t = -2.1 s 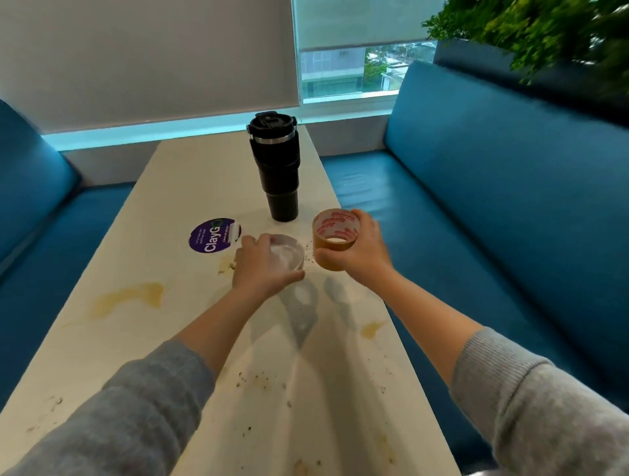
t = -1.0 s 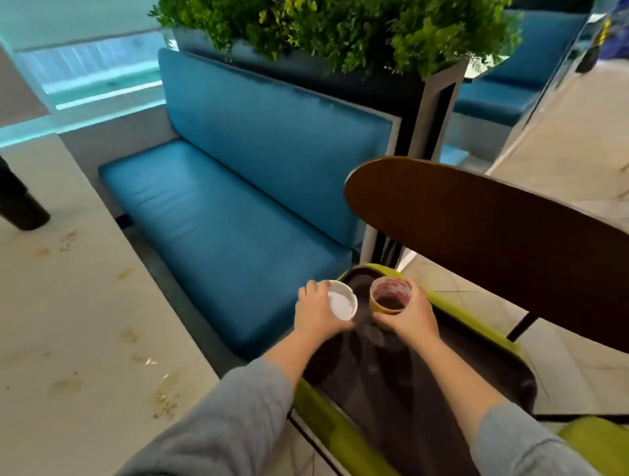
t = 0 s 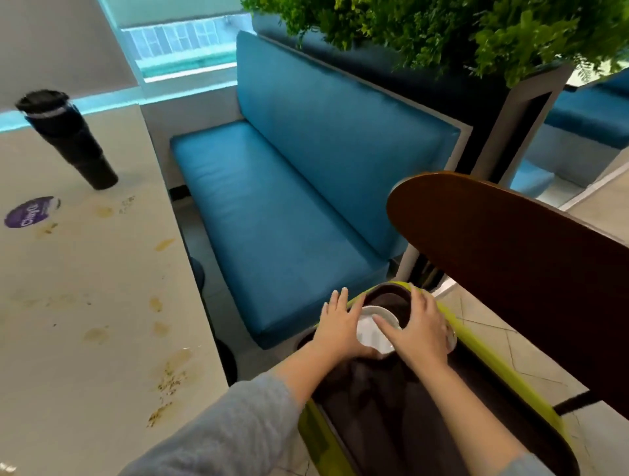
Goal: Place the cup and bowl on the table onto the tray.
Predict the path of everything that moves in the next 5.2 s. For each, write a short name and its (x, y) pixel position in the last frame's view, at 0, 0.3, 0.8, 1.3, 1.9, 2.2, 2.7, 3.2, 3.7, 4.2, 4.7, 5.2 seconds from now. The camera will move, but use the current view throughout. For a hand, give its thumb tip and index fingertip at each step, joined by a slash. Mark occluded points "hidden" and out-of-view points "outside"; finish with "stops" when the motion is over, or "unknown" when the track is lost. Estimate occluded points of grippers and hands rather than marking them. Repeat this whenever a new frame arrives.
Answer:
black lidded tumbler: (73, 140) (73, 140) (73, 140) (73, 140) (76, 137) (74, 142) (93, 148) (226, 177) (454, 288) (507, 356) (501, 353) (493, 357)
left hand: (381, 351)/(361, 290) (278, 294)/(255, 257) (56, 227)/(19, 217) (64, 235)/(7, 227) (69, 239)/(14, 228) (68, 238)/(14, 227) (62, 231)/(37, 222) (194, 242)/(187, 231) (366, 339)/(347, 308) (394, 400)/(343, 350) (396, 403)/(345, 348) (401, 440)/(376, 385)
right hand: (375, 317)/(413, 286) (260, 263)/(286, 230) (71, 203)/(107, 170) (47, 177)/(89, 145) (43, 153)/(86, 132) (46, 158)/(80, 140) (55, 170)/(98, 146) (187, 207)/(228, 176) (405, 317)/(455, 283) (453, 374)/(504, 349) (454, 373)/(494, 345) (449, 459)/(521, 443)

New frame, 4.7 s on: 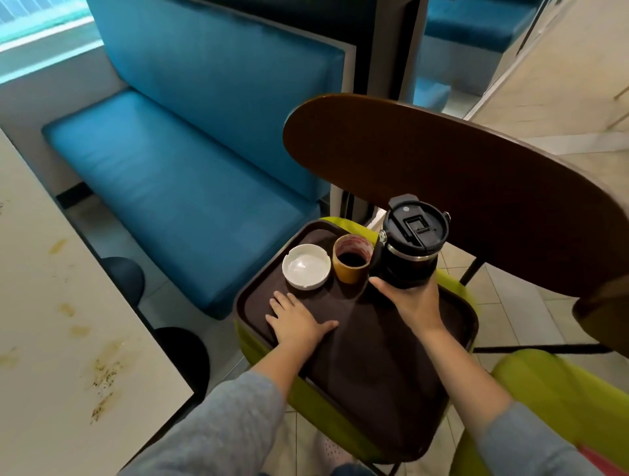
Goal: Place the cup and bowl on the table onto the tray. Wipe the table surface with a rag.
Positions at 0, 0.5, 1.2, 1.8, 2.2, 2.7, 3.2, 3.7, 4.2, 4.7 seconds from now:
pink rag: (604, 464) (604, 464) (604, 464) outside outside outside outside outside (25, 223) outside
left hand: (337, 321)/(284, 290) (344, 348)/(316, 312) outside/(504, 440) outside/(528, 460) outside/(467, 445) outside/(136, 463) outside outside outside outside
right hand: (372, 279)/(403, 247) (376, 346)/(432, 316) outside outside outside (204, 449)/(198, 447) outside outside (11, 233)/(25, 210) outside

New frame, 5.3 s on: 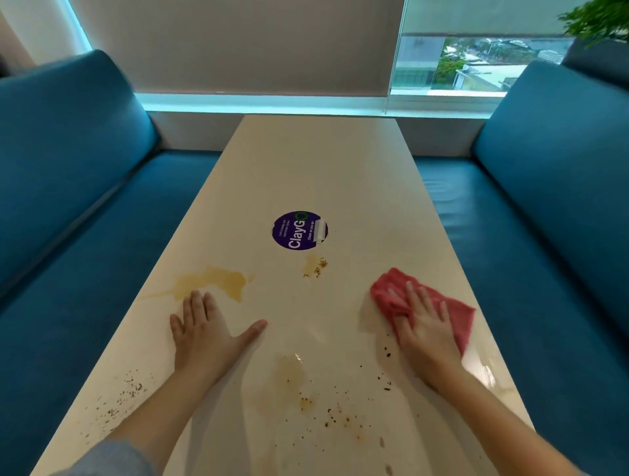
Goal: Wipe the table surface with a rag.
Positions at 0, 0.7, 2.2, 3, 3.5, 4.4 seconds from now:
pink rag: (423, 310) (380, 216) (389, 310) (316, 308) (390, 251) (228, 324)
left hand: (264, 318)/(203, 289) (260, 315)/(200, 285) (262, 319)/(202, 290) (260, 319)/(199, 290) (260, 318)/(200, 288) (171, 360)/(103, 327)
right hand: (397, 305)/(400, 279) (364, 208)/(359, 201) (362, 297)/(355, 275) (293, 299)/(283, 283) (371, 235)/(370, 228) (202, 319)/(199, 289)

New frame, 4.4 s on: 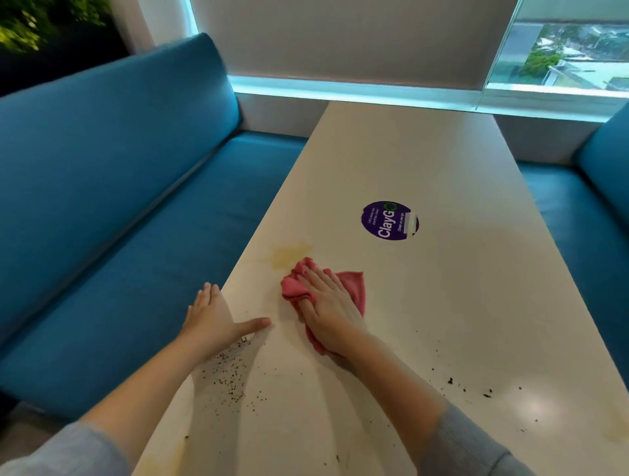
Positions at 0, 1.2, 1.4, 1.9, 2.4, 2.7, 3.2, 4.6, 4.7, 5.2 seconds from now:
pink rag: (323, 299) (310, 246) (267, 271) (335, 260) (405, 279) (502, 334) (356, 302) (347, 305) (309, 292) (365, 382)
left hand: (273, 322)/(211, 281) (273, 327)/(212, 280) (272, 328)/(213, 280) (273, 331)/(212, 280) (272, 338)/(209, 282) (273, 339)/(212, 281) (272, 341)/(212, 282) (228, 305)/(223, 285) (227, 298)/(226, 283) (241, 283)/(237, 263)
right hand: (302, 290)/(298, 262) (288, 239)/(285, 221) (243, 268)/(238, 245) (313, 250)/(313, 227) (382, 269)/(379, 244) (468, 307)/(482, 286) (334, 295)/(334, 267) (319, 293)/(327, 262) (284, 284)/(288, 256) (348, 357)/(354, 310)

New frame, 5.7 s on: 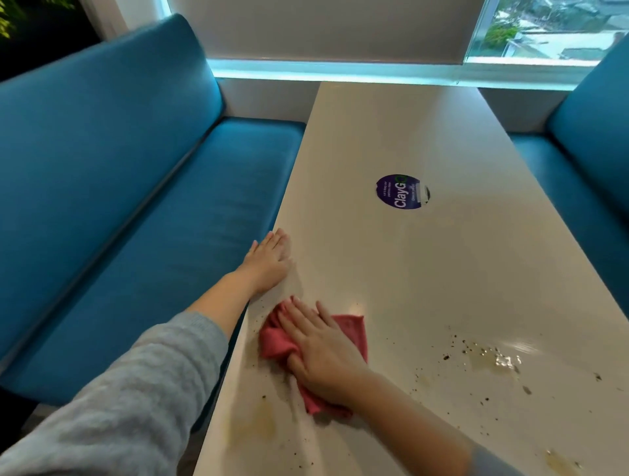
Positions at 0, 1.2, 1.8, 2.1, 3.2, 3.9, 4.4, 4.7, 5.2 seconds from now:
pink rag: (313, 351) (306, 282) (279, 363) (371, 298) (487, 398) (473, 361) (348, 388) (457, 434) (523, 394)
left hand: (287, 252)/(282, 229) (338, 275)/(326, 251) (326, 341)/(291, 316) (416, 288)/(384, 265) (559, 416)/(509, 362) (530, 363)/(492, 322) (407, 381)/(362, 335) (532, 449)/(474, 393) (453, 321)/(432, 298)
right hand: (285, 345)/(278, 301) (483, 301)/(494, 276) (530, 308)/(531, 282) (546, 320)/(543, 290) (555, 324)/(543, 293) (584, 337)/(575, 304) (586, 337)/(576, 304) (585, 338)/(576, 305) (494, 403)/(462, 349)

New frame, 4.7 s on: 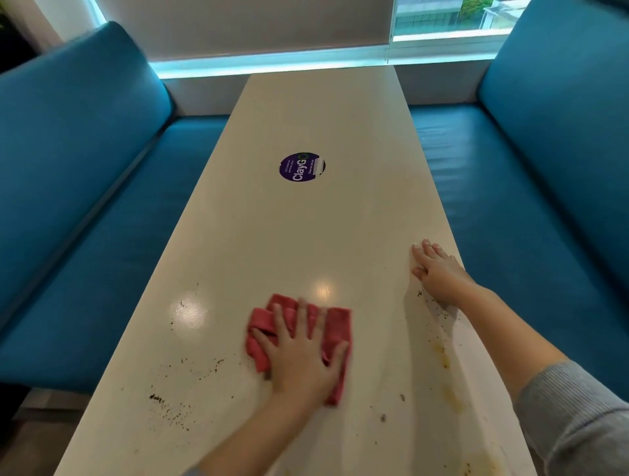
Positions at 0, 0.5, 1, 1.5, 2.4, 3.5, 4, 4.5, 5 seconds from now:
pink rag: (300, 343) (339, 306) (413, 264) (250, 249) (281, 260) (420, 268) (340, 310) (458, 309) (404, 254)
left hand: (346, 344)/(325, 316) (291, 259)/(287, 247) (189, 266)/(188, 248) (170, 248)/(175, 249) (179, 266)/(186, 248) (184, 267)/(184, 246) (193, 265)/(190, 247) (253, 276)/(239, 253) (233, 288)/(204, 252)
right hand: (417, 266)/(417, 242) (313, 313)/(302, 280) (386, 248)/(402, 231) (221, 250)/(222, 233) (257, 252)/(261, 233) (397, 249)/(414, 235) (309, 295)/(324, 274) (432, 284)/(444, 266) (380, 236)/(395, 222)

